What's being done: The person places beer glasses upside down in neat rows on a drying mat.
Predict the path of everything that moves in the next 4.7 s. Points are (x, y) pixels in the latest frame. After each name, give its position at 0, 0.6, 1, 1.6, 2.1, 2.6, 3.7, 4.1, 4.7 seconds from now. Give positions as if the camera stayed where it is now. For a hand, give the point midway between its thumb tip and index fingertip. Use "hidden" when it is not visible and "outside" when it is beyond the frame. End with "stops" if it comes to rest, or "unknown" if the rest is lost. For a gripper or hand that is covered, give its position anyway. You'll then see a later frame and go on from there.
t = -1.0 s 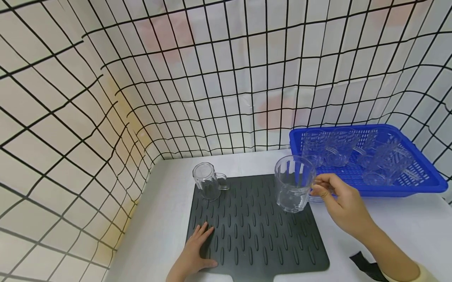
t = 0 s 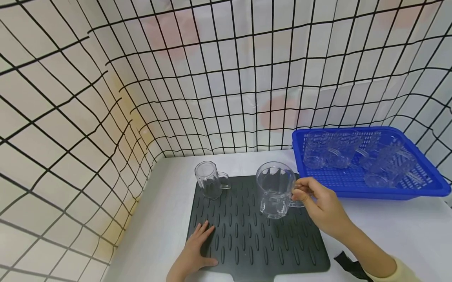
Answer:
clear glass beer mug: (275, 190) (267, 193) (260, 195) (249, 200) (248, 203) (249, 208) (249, 225) (251, 229) (253, 227)
right hand: (296, 189) (288, 191) (281, 193) (269, 197) (268, 199) (268, 204) (269, 222) (270, 228) (278, 205)

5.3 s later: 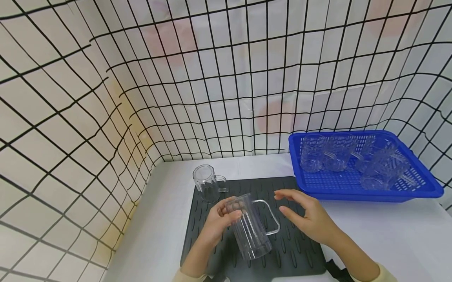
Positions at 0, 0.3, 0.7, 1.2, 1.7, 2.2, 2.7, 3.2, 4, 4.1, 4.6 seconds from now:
clear glass beer mug: (249, 227) (248, 226) (246, 224) (245, 220) (244, 217) (245, 217) (245, 216) (245, 214) (242, 196) (241, 193) (238, 187)
left hand: (241, 204) (241, 202) (242, 202) (243, 203) (243, 204) (245, 205) (246, 205) (245, 203) (237, 188) (236, 186) (233, 181)
right hand: (280, 200) (281, 200) (279, 201) (272, 202) (268, 204) (267, 207) (266, 208) (264, 206) (258, 191) (256, 189) (253, 183)

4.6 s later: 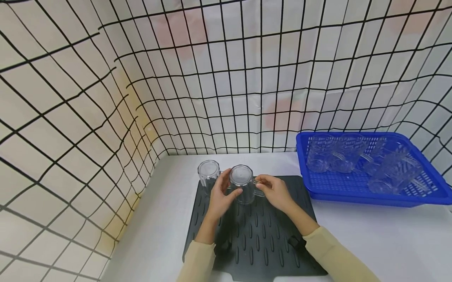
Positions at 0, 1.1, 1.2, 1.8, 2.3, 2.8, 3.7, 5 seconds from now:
left hand: (239, 179) (239, 175) (239, 175) (233, 184) (221, 208) (222, 229) (220, 240) unknown
right hand: (259, 181) (259, 177) (259, 176) (264, 176) (282, 177) (297, 177) (337, 178) (391, 167)

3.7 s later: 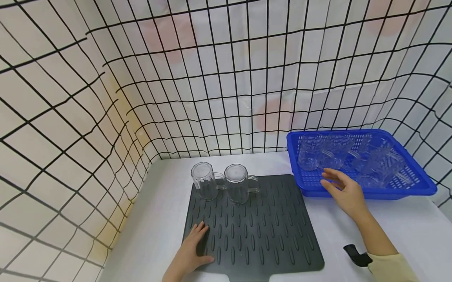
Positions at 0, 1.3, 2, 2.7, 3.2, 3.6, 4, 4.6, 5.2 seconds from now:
right hand: (325, 174) (375, 162) (407, 158) (412, 163) (404, 167) (400, 172) (397, 177) (401, 174) (404, 168)

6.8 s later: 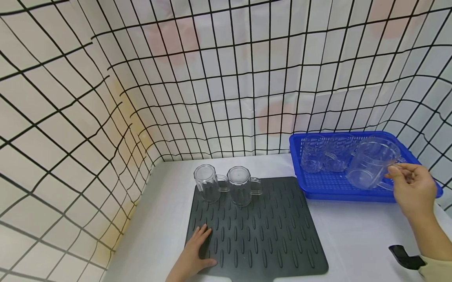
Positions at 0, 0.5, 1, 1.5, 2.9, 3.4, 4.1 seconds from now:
clear glass beer mug: (371, 164) (365, 163) (355, 161) (340, 166) (295, 181) (283, 187) (270, 194)
right hand: (396, 166) (390, 165) (380, 164) (366, 168) (321, 181) (308, 187) (292, 193)

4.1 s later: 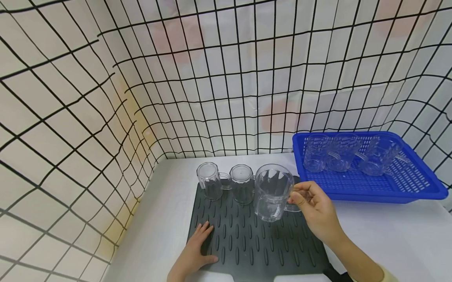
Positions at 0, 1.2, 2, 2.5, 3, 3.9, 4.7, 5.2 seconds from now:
clear glass beer mug: (273, 193) (258, 206) (254, 215) (255, 236) (256, 242) (254, 236) (255, 235) (257, 232)
left hand: (220, 241) (245, 221) (254, 211) (256, 212) (259, 216) (250, 211) (253, 209) (259, 212)
right hand: (295, 192) (280, 203) (277, 215) (277, 237) (279, 243) (292, 220) (294, 217) (292, 215)

